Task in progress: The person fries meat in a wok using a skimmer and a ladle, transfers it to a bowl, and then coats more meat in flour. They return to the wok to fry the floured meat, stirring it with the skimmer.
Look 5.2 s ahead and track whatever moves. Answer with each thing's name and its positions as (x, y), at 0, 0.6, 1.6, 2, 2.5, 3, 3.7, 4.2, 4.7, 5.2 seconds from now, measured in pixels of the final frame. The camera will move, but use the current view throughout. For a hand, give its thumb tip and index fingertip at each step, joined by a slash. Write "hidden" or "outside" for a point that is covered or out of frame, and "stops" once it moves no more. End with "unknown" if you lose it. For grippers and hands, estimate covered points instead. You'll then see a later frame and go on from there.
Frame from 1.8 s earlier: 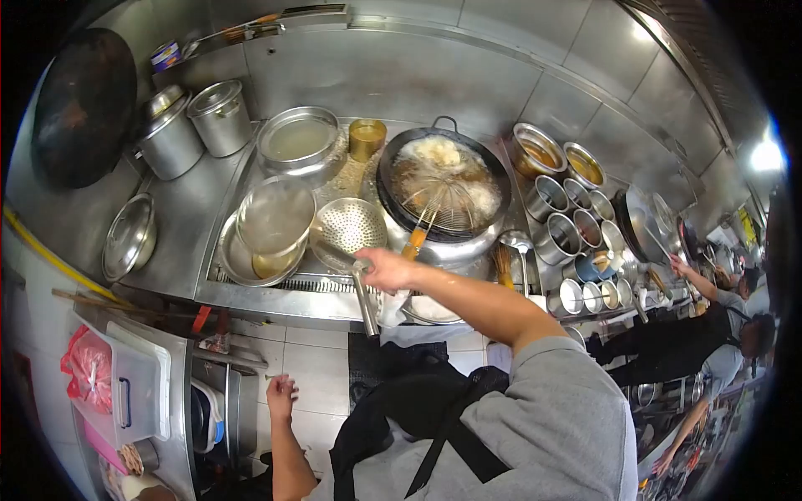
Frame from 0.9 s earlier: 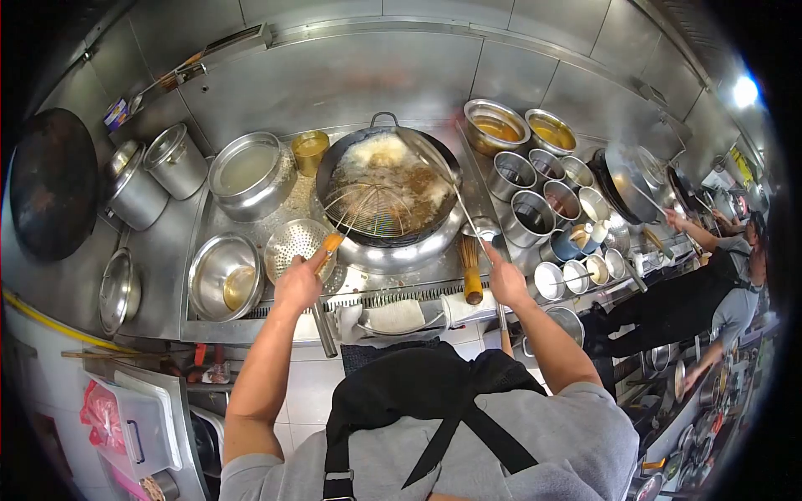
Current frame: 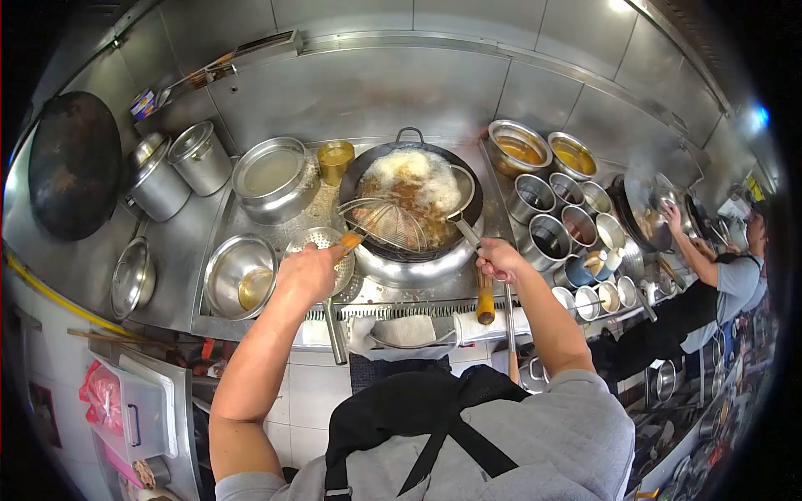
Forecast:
fine mesh strainer with metal handle: (446, 192) (412, 174) (422, 172) (448, 148) (419, 139) (435, 181) (386, 199) (436, 162) (455, 143) (470, 199)
pinkish-brown meat slices: hidden (403, 174) (409, 173) (433, 163) hidden hidden hidden hidden hidden hidden
left hand: (325, 268)/(339, 249) (347, 271)/(351, 246) (342, 298)/(347, 275) (346, 306)/(350, 277) (352, 311)/(356, 282) (352, 309)/(354, 281) (363, 305)/(362, 282) (357, 307)/(358, 281) (357, 305)/(356, 278) (351, 295)/(352, 274)
right hand: (480, 249)/(478, 238) (466, 247)/(460, 232) (460, 240)/(464, 225) (466, 239)/(470, 218) (507, 250)/(498, 216) (518, 257)/(504, 223) (515, 229)/(482, 210) (548, 239)/(524, 210) (549, 237)/(537, 206) (497, 272)/(501, 243)

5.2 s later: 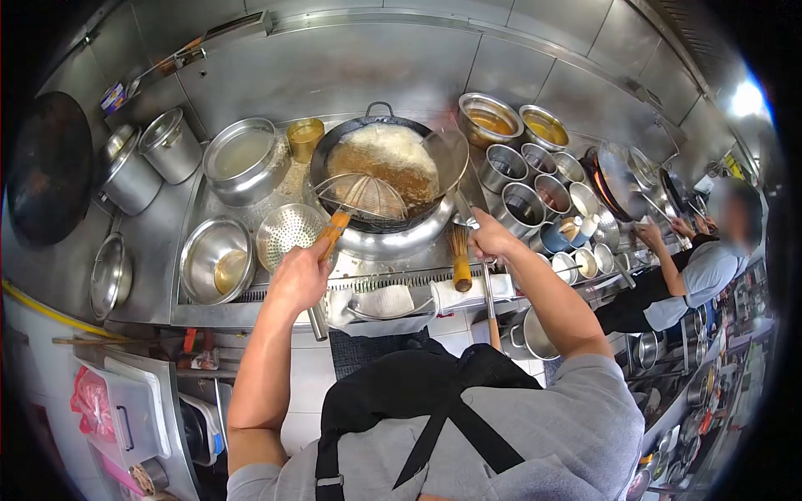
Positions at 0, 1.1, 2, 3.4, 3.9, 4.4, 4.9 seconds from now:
fine mesh strainer with metal handle: (441, 163) (372, 130) (276, 204) (226, 272) stops
perforated steel skimmer: (292, 238) (292, 238) (292, 238) (292, 240) (288, 238) (270, 228) (253, 156)
long steel ladle: (472, 222) (472, 222) (472, 222) (472, 222) (475, 162) (267, 163) (270, 96)
pinkish-brown meat slices: hidden (371, 118) (258, 267) (280, 251) (274, 248) (234, 248) (198, 188)
left hand: (326, 261)/(325, 240) (357, 286)/(353, 259) (268, 368)/(260, 352) (317, 310)/(315, 305) (304, 318)/(303, 308) (289, 318)/(288, 306) (277, 287)/(269, 273)
right hand: (472, 234)/(474, 207) (448, 193)/(440, 175) (379, 270)/(344, 244) (484, 292)/(491, 287) (498, 320)/(501, 306) (312, 251)/(304, 242) (355, 248)/(334, 192)

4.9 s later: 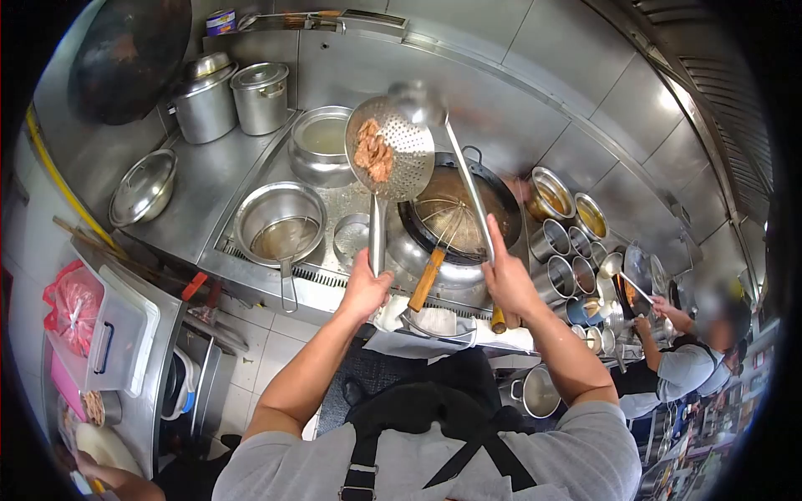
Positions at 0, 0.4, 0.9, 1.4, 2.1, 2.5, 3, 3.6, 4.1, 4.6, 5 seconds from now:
fine mesh strainer with metal handle: (284, 239) (284, 239) (284, 239) (284, 239) (284, 239) (284, 239) (284, 239) (294, 178) (460, 142) (498, 146) (500, 177)
perforated steel skimmer: (390, 148) (370, 220) (377, 234) (376, 228) (378, 229) (383, 227) (384, 229) (384, 229) (384, 229) (366, 237) (369, 233)
long steel ladle: (419, 104) (365, 213) (415, 178) (453, 169) (468, 174) (475, 181) (542, 177) (519, 267) stops
pinkish-brown meat slices: (372, 150) (368, 220) (464, 168) (496, 154) (493, 156) (502, 167) hidden hidden hidden hidden hidden
left hand: (391, 271)/(382, 257) (377, 302)/(372, 297) (372, 308)/(370, 307) (367, 306)/(362, 305) (325, 302)/(323, 300) (328, 301)/(327, 297) (278, 262)/(290, 266) (350, 234)/(343, 230) (443, 244)/(434, 218) (337, 318)/(326, 307) (392, 291)/(387, 262)
right hand: (486, 263)/(494, 214) (443, 284)/(431, 275) (500, 262)/(482, 247) (518, 253)/(503, 240) (508, 253)/(504, 238) (511, 260)/(510, 244) (538, 281)/(555, 257) (513, 338)/(523, 320) (504, 254)/(503, 233) (532, 246)/(532, 220) (523, 278)/(525, 250)

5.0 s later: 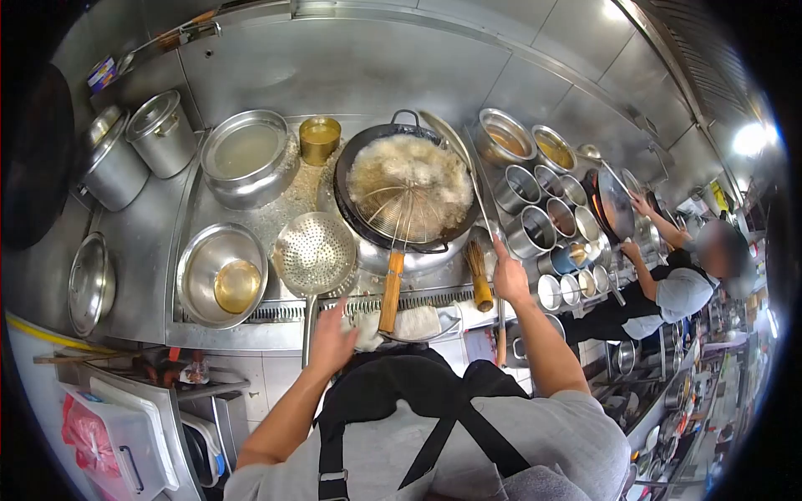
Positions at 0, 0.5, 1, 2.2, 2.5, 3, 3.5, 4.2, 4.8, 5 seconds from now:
fine mesh strainer with metal handle: (445, 140) (439, 179) (451, 181) (425, 197) stops
wire spider skimmer with wooden handle: (406, 214) (405, 210) (414, 210) (440, 165) (437, 161) (512, 159) (607, 403) outside outside (639, 468)
long steel ladle: (486, 238) (486, 238) (486, 238) (488, 231) (507, 209) (513, 202) (605, 416) outside outside (620, 498)
golden fried meat chunks: hidden hidden (436, 227) (460, 168) (454, 164) (524, 166) (613, 417) outside outside outside
left hand: (356, 329)/(340, 298) (356, 263)/(362, 234) (387, 264)/(388, 259) (436, 267)/(438, 258) (421, 254)/(426, 251) (464, 251)/(470, 249) (542, 455)/(547, 447) outside outside (573, 483)/(593, 474)
right hand: (500, 266)/(496, 232) (494, 298)/(493, 269) (485, 313)/(488, 285) (496, 352)/(503, 346) (523, 356)/(525, 347) (535, 334)/(526, 314) outside outside outside outside

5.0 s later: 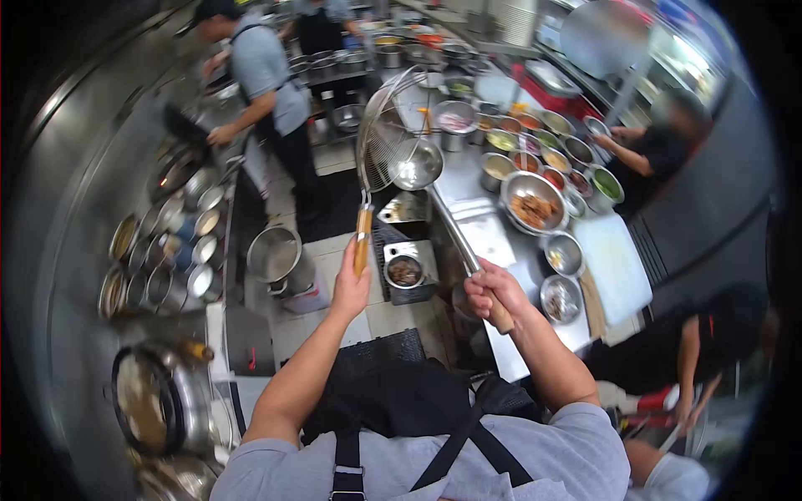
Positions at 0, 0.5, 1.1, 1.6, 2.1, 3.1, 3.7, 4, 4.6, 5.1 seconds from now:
fine mesh strainer with metal handle: (146, 394) (146, 394) (146, 394) (146, 394) (142, 400) (120, 384) (107, 388) (88, 389) (107, 357) (149, 395)
wire spider skimmer with wooden handle: (390, 129) (100, 312) (103, 465) (119, 463) (125, 488) (134, 482) (125, 469) (124, 468) (130, 474) (131, 481)
long steel ladle: (415, 164) (138, 311) (103, 355) (163, 332) (152, 341) stops
left hand: (364, 264)/(352, 234) (180, 399)/(159, 390) (166, 491)/(157, 494) (170, 473)/(165, 477) (183, 493)/outside (195, 498)/outside (184, 486)/(181, 491) (183, 486)/(179, 490) (190, 491)/(186, 496) (193, 495)/outside
right hand: (475, 272)/(469, 257) (217, 345)/(212, 335) (166, 365)/(150, 349) (225, 329)/(208, 315) (159, 375)/(144, 376) (142, 371)/(140, 366) (143, 368)/(141, 363) (124, 374)/(118, 371) (135, 339)/(121, 336) (138, 382)/(140, 381)

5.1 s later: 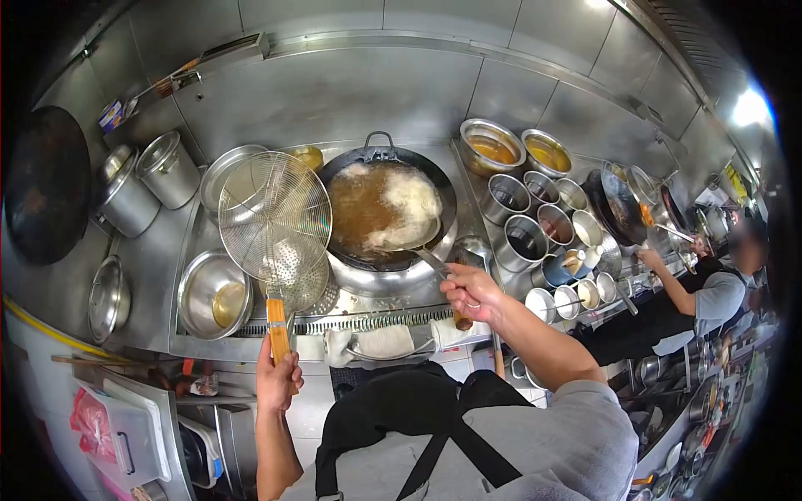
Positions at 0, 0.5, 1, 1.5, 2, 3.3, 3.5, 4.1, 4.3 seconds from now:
fine mesh strainer with metal handle: (403, 234) (405, 192) (374, 194) (376, 198) (386, 189) (296, 274) (297, 282) (291, 270) (291, 270)
wire spider skimmer with wooden handle: (274, 217) (269, 221) (268, 222) (285, 218) (290, 222) (282, 199) (296, 216) (335, 205) (340, 179)
long steel ladle: (474, 248) (474, 248) (474, 248) (474, 248) (474, 248) (474, 248) (474, 248) (473, 246) (480, 228)
pinkish-brown meat slices: hidden hidden (366, 189) (374, 196) (383, 192) (289, 204) (304, 223) (341, 210) (344, 185)
left hand: (292, 354)/(273, 328) (288, 362)/(269, 335) (290, 363)/(270, 337) (298, 360)/(279, 332) (301, 357)/(283, 329) (310, 309)/(304, 292) (320, 318)/(314, 303) (344, 306)/(339, 294) (346, 300)/(337, 280)
right hand: (448, 277)/(442, 264) (445, 258)/(443, 239) (425, 255)/(420, 239) (429, 258)/(422, 248) (416, 257)/(417, 241) (404, 338)/(386, 313) (382, 336)/(372, 317) (487, 359)/(492, 351) (506, 358)/(508, 351)

